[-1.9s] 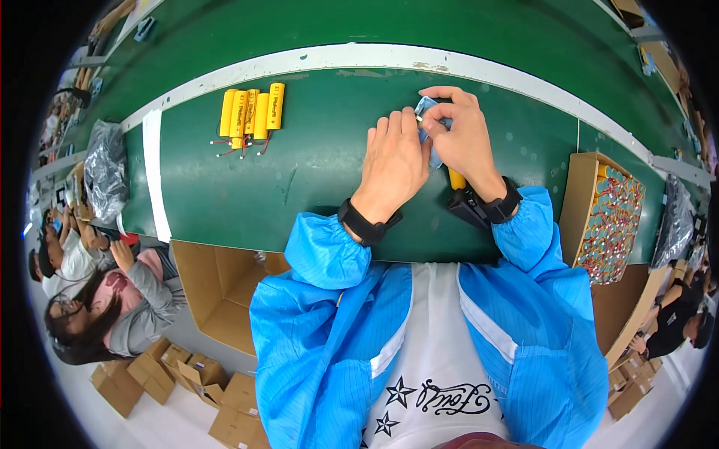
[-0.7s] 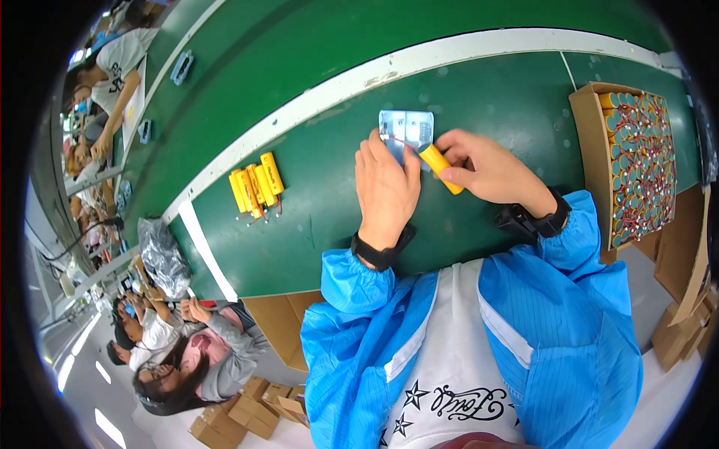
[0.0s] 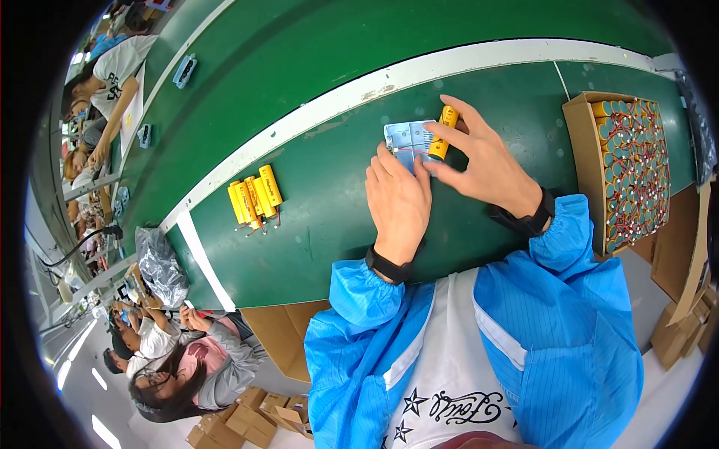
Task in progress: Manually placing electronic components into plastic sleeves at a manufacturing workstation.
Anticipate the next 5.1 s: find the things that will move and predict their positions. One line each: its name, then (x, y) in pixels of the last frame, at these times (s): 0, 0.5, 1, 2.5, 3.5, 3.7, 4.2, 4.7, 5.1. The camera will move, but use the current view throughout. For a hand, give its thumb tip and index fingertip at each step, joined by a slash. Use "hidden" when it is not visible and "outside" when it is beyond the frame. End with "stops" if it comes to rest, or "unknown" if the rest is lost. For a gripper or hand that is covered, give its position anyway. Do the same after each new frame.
light blue plastic casing: (410, 141) (401, 136) (404, 143) (408, 147) (398, 145) stops
yellow battery with wires: (444, 132) (409, 139) (415, 146) (415, 147) (400, 143) (400, 143) (405, 142) stops
left hand: (417, 161)/(385, 142) (420, 166)/(395, 142) (406, 186)/(392, 154) (400, 184)/(403, 164) (410, 159)/(394, 138) (411, 155)/(394, 141) (407, 164)/(395, 155) (400, 174)/(401, 166) (404, 167)/(402, 161)
right hand: (441, 153)/(431, 127) (406, 166)/(401, 140) (414, 171)/(404, 157) (415, 163)/(409, 141) (418, 169)/(401, 124) (417, 169)/(399, 126) (417, 168)/(402, 126) stops

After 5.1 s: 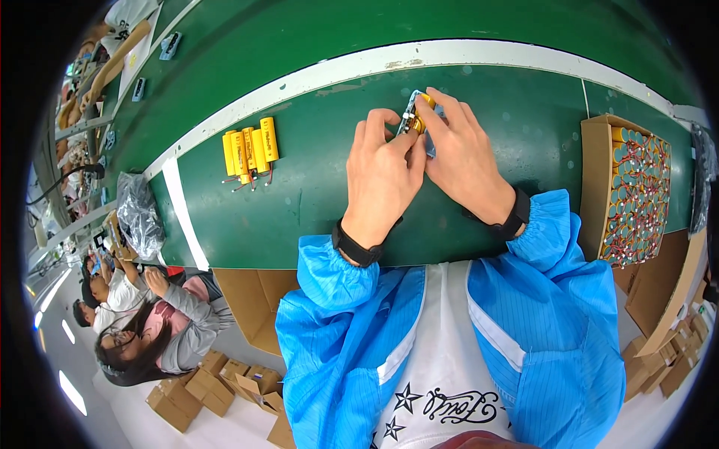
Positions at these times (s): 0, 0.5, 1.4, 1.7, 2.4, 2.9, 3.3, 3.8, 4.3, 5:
light blue plastic casing: (416, 119) (440, 107) (443, 95) (372, 76) (319, 27) stops
yellow battery with wires: (422, 114) (443, 103) (455, 90) (348, 61) (298, 36) stops
light blue plastic casing: hidden hidden hidden outside outside outside outside outside outside (372, 130)
yellow battery with wires: (270, 139) (270, 139) (270, 139) (270, 139) (271, 130) (316, 128) (392, 115) (398, 107) (404, 99) (430, 98)
left hand: (414, 143)/(414, 137) (409, 132)/(404, 117) (417, 131)/(402, 112) (392, 84)/(373, 82) (301, 145)/(273, 145) (318, 146)/(304, 146) (375, 118)/(375, 93) outside (291, 8)/(284, 3) (346, 135)/(326, 113)
right hand: (427, 142)/(421, 100) (422, 146)/(419, 101) (422, 142)/(420, 98) (450, 116)/(456, 83) (434, 84)/(429, 87) (368, 106)/(363, 106) (387, 100)/(366, 113) (389, 95)/(371, 101) (395, 68)/(375, 83) (427, 51)/(418, 74)

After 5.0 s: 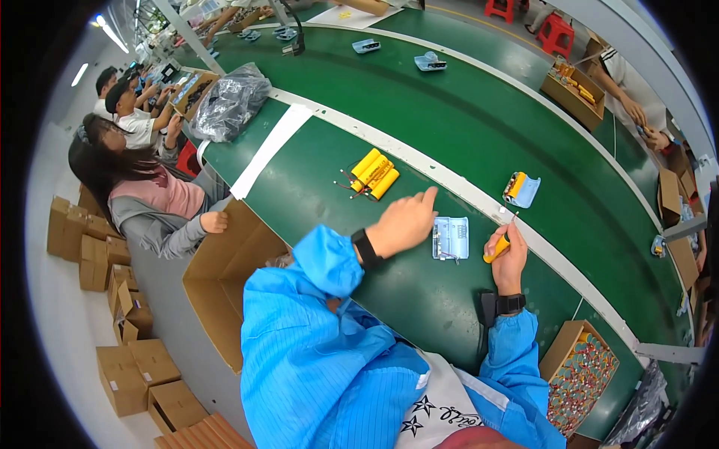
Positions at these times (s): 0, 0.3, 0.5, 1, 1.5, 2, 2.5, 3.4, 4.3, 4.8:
light blue plastic casing: (451, 238) (453, 236) (458, 235) (461, 229) stops
yellow battery with wires: (497, 248) (493, 247) (494, 247) (493, 246) (493, 248) (493, 248) (493, 249) (489, 251) (494, 249) (479, 264)
left hand: (435, 226)/(437, 204) (445, 244)/(430, 212) (448, 241)/(443, 207) (451, 236)/(451, 202) (454, 233)/(456, 200) (454, 234)/(455, 200) (459, 229)/(460, 198) stops
right hand: (514, 222)/(499, 230) (510, 221)/(495, 229) (511, 222)/(496, 228) (511, 221)/(497, 227) (516, 228)/(500, 225) (514, 229)/(498, 228) (516, 221)/(505, 218) (509, 222)/(502, 221) (521, 225)/(516, 222) (483, 234)/(481, 231)

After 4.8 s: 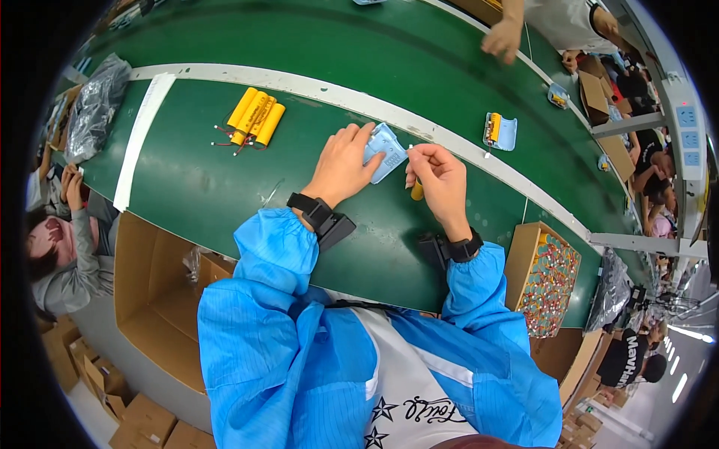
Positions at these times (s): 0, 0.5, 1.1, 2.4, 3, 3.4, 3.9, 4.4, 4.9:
yellow battery with wires: (418, 190) hidden hidden hidden (421, 148) (420, 142) (391, 148) (384, 151) (387, 142)
left hand: (380, 154)/(372, 125) (381, 155)/(373, 127) (378, 156)/(372, 127) (382, 153)/(371, 129) (389, 157)/(375, 133) (388, 155)/(375, 136) (362, 168)/(366, 138) (352, 172)/(365, 153) (347, 166)/(360, 152)
right hand: (412, 154)/(408, 151) (388, 144)/(389, 137) (388, 142)/(388, 135) (408, 153)/(414, 141) (420, 156)/(429, 136) (404, 154)/(414, 134) (377, 162)/(378, 147) (373, 158)/(382, 141) (370, 159)/(381, 138)

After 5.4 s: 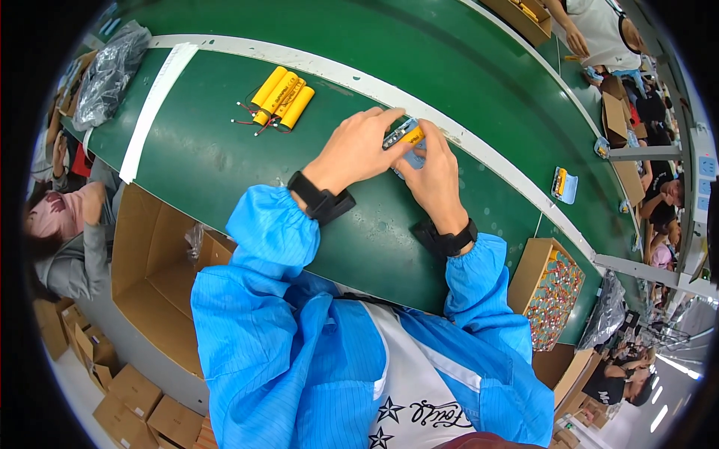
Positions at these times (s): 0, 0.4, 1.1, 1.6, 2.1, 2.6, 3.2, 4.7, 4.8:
light blue plastic casing: (406, 140) (406, 143) (404, 149) (516, 125) (554, 146) stops
yellow battery with wires: (412, 136) (409, 134) (409, 138) (518, 122) (554, 139) stops
light blue plastic casing: hidden hidden outside outside outside outside (422, 25) (404, 145) (404, 147)
yellow battery with wires: hidden hidden hidden hidden (378, 132) (450, 150) (453, 153) (444, 173) (444, 175)
left hand: (402, 145)/(398, 124) (407, 143)/(398, 127) (391, 138)/(387, 120) (288, 103)/(272, 95) (357, 131)/(360, 113) (414, 22)/(407, 1) (406, 34)/(398, 18) (391, 155)/(385, 122) (392, 155)/(388, 124)
right hand: (397, 156)/(422, 120) (393, 157)/(417, 122) (396, 157)/(421, 118) (503, 120)/(528, 117) (433, 145)/(431, 117) (443, 144)/(442, 127) (468, 138)/(451, 136) (464, 131)/(453, 130) (461, 133)/(451, 133)

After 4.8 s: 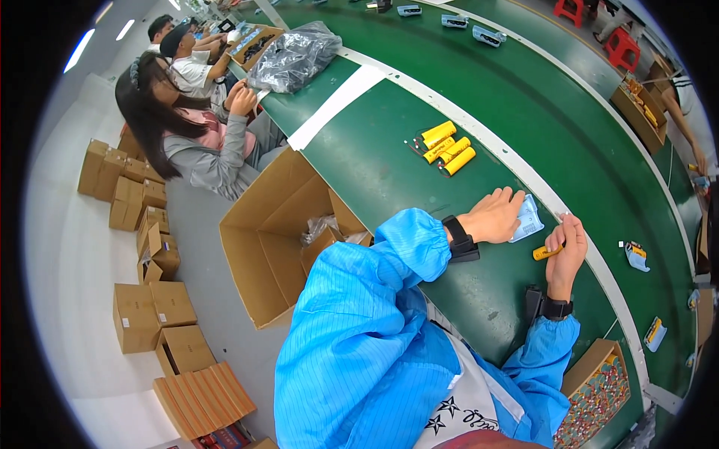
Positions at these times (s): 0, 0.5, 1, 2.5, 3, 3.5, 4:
light blue plastic casing: (525, 218) (523, 223) (522, 223) (527, 223) (533, 222) (532, 232) (532, 229)
yellow battery with wires: (547, 250) (530, 256) (525, 263) (530, 259) (528, 255) (553, 239) (552, 241)
left hand: (514, 222)/(518, 195) (517, 226)/(524, 199) (517, 226)/(523, 200) (520, 227)/(520, 211) (522, 228)/(519, 211) (522, 237)/(517, 218) (525, 238)/(522, 219)
right hand: (570, 218)/(562, 216) (535, 216)/(531, 215) (521, 219)/(519, 216) (530, 212)/(530, 216) (528, 252)/(532, 246) (554, 245)/(560, 230) (539, 246)/(556, 230)

